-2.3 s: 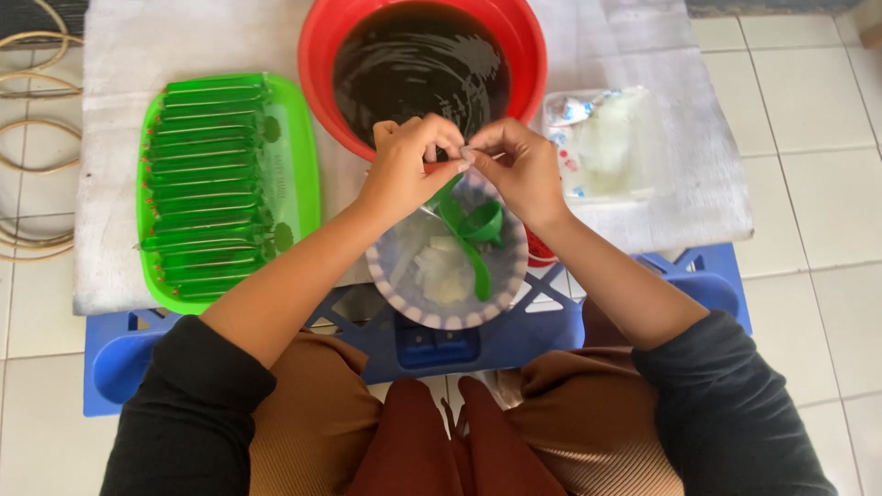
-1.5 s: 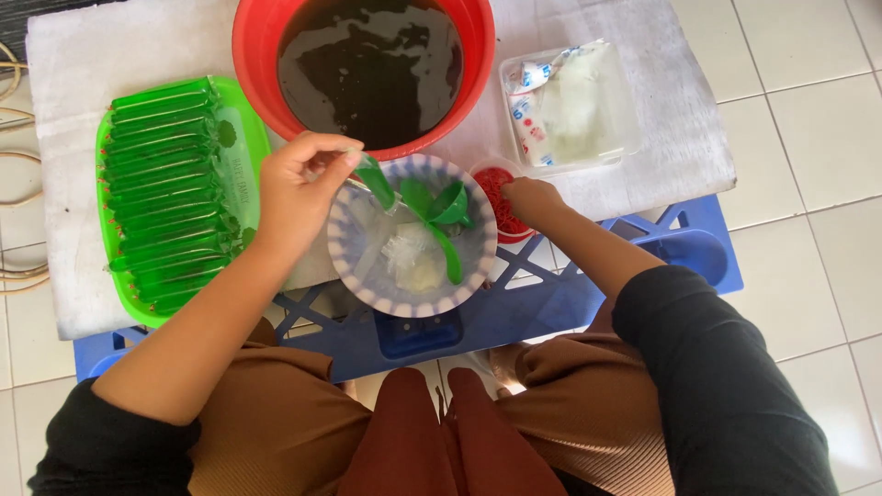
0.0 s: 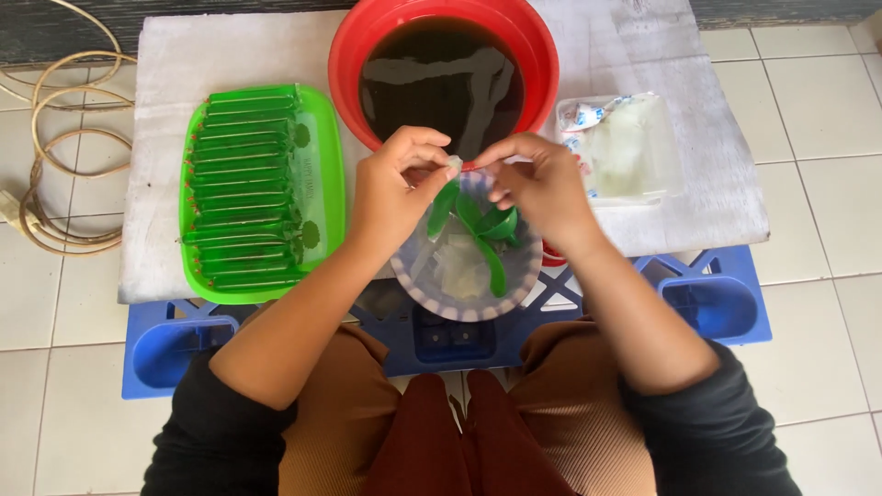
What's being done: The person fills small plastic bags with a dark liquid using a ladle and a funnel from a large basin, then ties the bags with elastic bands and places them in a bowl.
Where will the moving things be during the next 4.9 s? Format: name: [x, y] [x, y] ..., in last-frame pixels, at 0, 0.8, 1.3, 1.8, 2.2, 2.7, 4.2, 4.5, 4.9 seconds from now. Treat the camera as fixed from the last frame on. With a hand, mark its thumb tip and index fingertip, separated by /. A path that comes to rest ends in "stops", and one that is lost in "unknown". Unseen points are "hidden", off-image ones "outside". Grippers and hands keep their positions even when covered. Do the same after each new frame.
plastic tube bag filled with green liquid: [442, 208] [424, 174] [433, 170] [431, 176] [435, 184] [447, 223] [444, 215] stops
red elastic band: hidden [436, 140] [445, 138] [455, 135] [465, 133] hidden hidden hidden hidden
left hand: [455, 169]/[448, 146] [431, 134]/[430, 125] [439, 145]/[436, 131] [432, 145]/[429, 129] [443, 161]/[443, 159] [469, 191]/[465, 192] [429, 133]/[427, 133] stops
right hand: [494, 165]/[480, 160] [436, 141]/[438, 139] [444, 135]/[446, 132] [441, 146]/[440, 143] [469, 135]/[474, 135] [441, 165]/[423, 172] [423, 157]/[420, 173] [431, 140]/[413, 174] [420, 145]/[421, 171]

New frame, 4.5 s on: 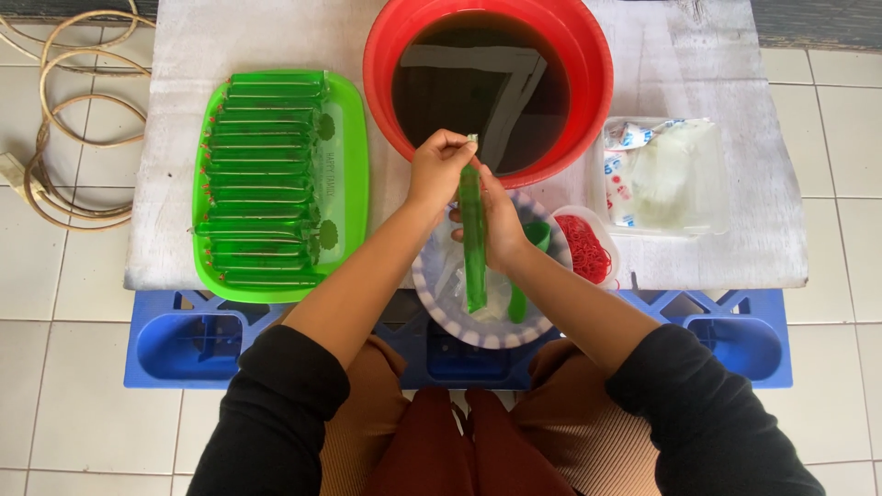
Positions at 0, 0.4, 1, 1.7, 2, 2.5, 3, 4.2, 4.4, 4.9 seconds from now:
plastic tube bag filled with green liquid: [473, 234] [474, 231] [477, 221] [464, 196] [457, 215] [485, 213] [471, 194] [474, 194] [488, 194] [484, 242]
left hand: [474, 145]/[471, 144] [474, 142]/[472, 141] [476, 142]/[473, 140] [475, 146]/[475, 146] [482, 157]/[485, 154] [498, 168]/[499, 160] [486, 149]/[487, 148] [511, 174]/[502, 179] [509, 181]/[508, 159] [502, 205]/[497, 201]
right hand: [475, 158]/[448, 190] [462, 163]/[458, 189] [483, 164]/[468, 172] [498, 174]/[496, 161] [481, 159]/[481, 157] [500, 158]/[491, 158] [478, 166]/[481, 147] [486, 178]/[489, 168] [489, 176]/[489, 168] [489, 208]/[492, 204]

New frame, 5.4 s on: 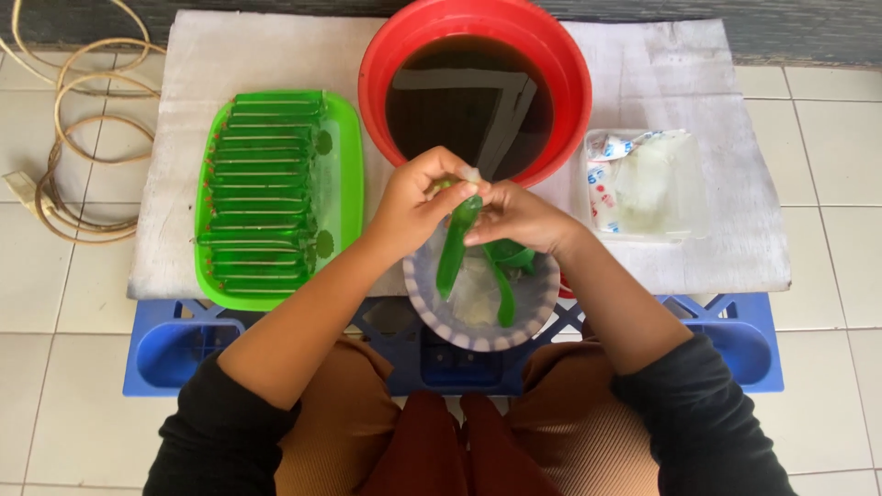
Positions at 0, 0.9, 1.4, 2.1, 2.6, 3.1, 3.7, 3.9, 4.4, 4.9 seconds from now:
plastic tube bag filled with green liquid: [455, 244] [456, 237] [446, 239] [471, 188] [582, 319] [614, 219] [465, 190] [599, 190] [509, 187] [519, 215]
red elastic band: hidden hidden hidden [489, 188] [475, 239] [483, 236] [499, 182] [489, 192] [518, 168] [512, 179]
left hand: [474, 185]/[475, 174] [456, 160]/[452, 158] [479, 184]/[477, 177] [480, 165]/[478, 170] [492, 226]/[482, 216] [508, 219]/[498, 212] [473, 177]/[469, 171] [496, 169]/[492, 161] [499, 174]/[493, 169] [495, 186]/[492, 184]
right hand: [465, 246]/[453, 224] [466, 189]/[471, 195] [486, 171]/[470, 154] [506, 203]/[504, 213] [480, 238]/[485, 246] [439, 280]/[427, 280] [541, 179]/[535, 196] [484, 237]/[481, 245] [537, 184]/[536, 130] [516, 162]/[526, 115]

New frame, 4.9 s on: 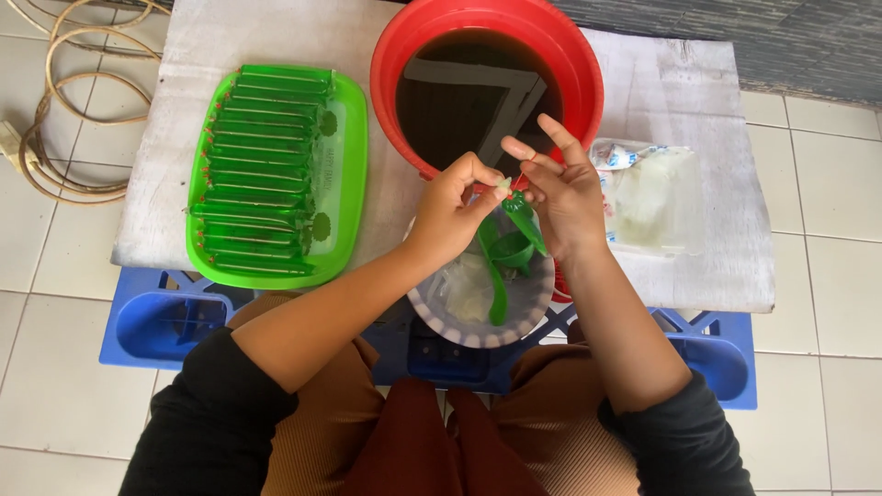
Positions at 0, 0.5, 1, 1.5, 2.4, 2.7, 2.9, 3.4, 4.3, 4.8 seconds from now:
plastic tube bag filled with green liquid: [524, 220] [474, 216] [473, 236] [465, 244] [449, 231] stops
red elastic band: [520, 183] [479, 192] hidden hidden hidden hidden hidden [456, 203] [458, 209] hidden
left hand: [503, 188]/[500, 186] [475, 191]/[470, 184] [463, 192]/[478, 190] [473, 212]/[459, 222] [435, 215]/[424, 218] [445, 209]/[430, 215] [447, 205]/[430, 219] [447, 181]/[449, 196] [461, 215]/[463, 202] [462, 217]/[459, 211]
right hand: [526, 166]/[541, 120] [469, 202]/[492, 131] [469, 210]/[474, 158] [466, 231]/[467, 170] [453, 214]/[448, 212] [456, 216]/[452, 215] [456, 218]/[450, 216] [464, 215]/[459, 211] [458, 216]/[465, 208] [477, 211]/[461, 203]

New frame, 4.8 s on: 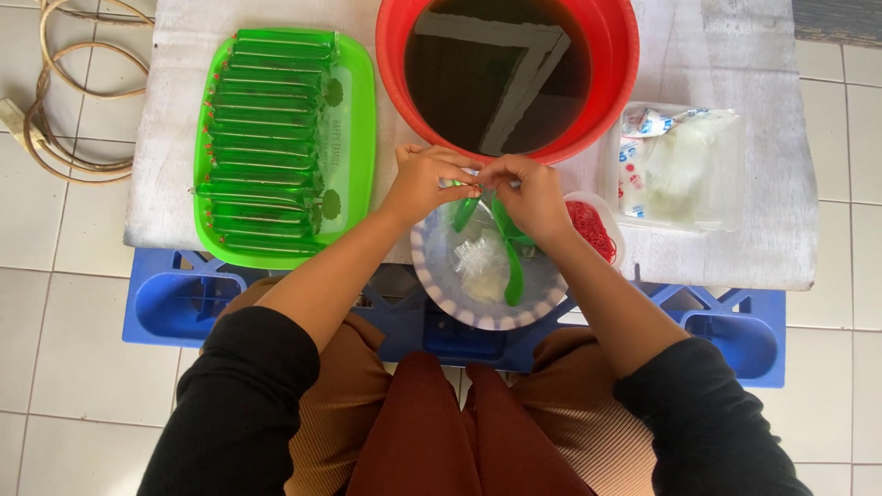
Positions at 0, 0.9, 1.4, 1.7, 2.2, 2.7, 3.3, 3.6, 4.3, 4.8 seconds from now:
plastic tube bag filled with green liquid: [464, 211] [463, 209] [462, 206] [464, 207] [463, 209] [464, 207] [463, 206] [464, 206] [473, 203] [483, 206]
left hand: [481, 192]/[478, 186] [476, 187]/[474, 180] [470, 182]/[474, 177] [471, 186]/[473, 182] [470, 186]/[474, 183] [472, 180]/[474, 175] [471, 181]/[473, 176] [473, 179]/[473, 176] [481, 171]/[482, 170] [490, 186]/[487, 183]
right hand: [497, 186]/[480, 177] [477, 182]/[478, 183] [480, 182]/[478, 179] [479, 180]/[472, 181] [476, 190]/[475, 181] [479, 187]/[482, 181] [474, 181]/[476, 175] [477, 181]/[479, 180] [507, 165]/[506, 186] [496, 182]/[493, 165]

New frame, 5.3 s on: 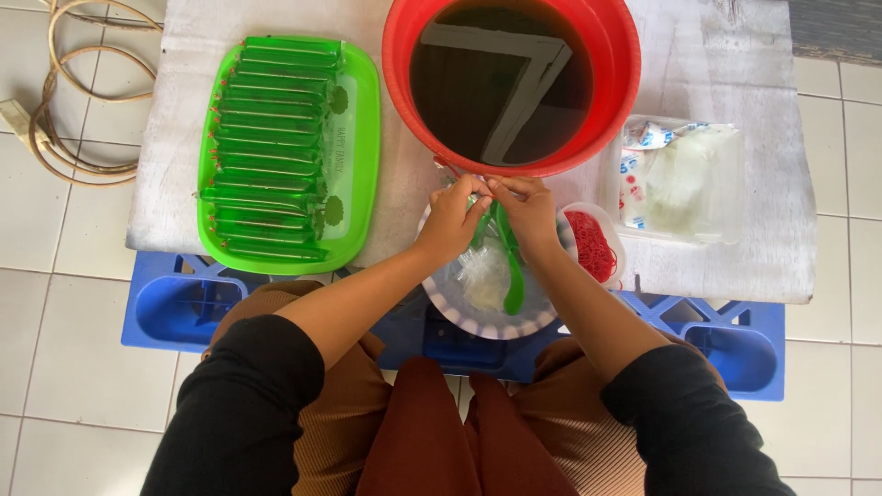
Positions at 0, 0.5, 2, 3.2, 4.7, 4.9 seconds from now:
plastic tube bag filled with green liquid: [480, 223] [474, 224] [311, 214] hidden hidden hidden
green plastic funnel: [529, 232] [529, 232] [529, 232] [529, 232] [540, 205] [516, 200]
left hand: [490, 198]/[487, 195] [483, 198]/[471, 182] [273, 190]/[263, 184] [359, 270]/[364, 238] [486, 248]/[478, 226] [485, 252]/[479, 231]
right hand: [489, 183]/[493, 174] [483, 181]/[485, 177] [344, 239]/[347, 222] [583, 284]/[579, 260] [569, 243]/[570, 238] [543, 226]/[546, 224]

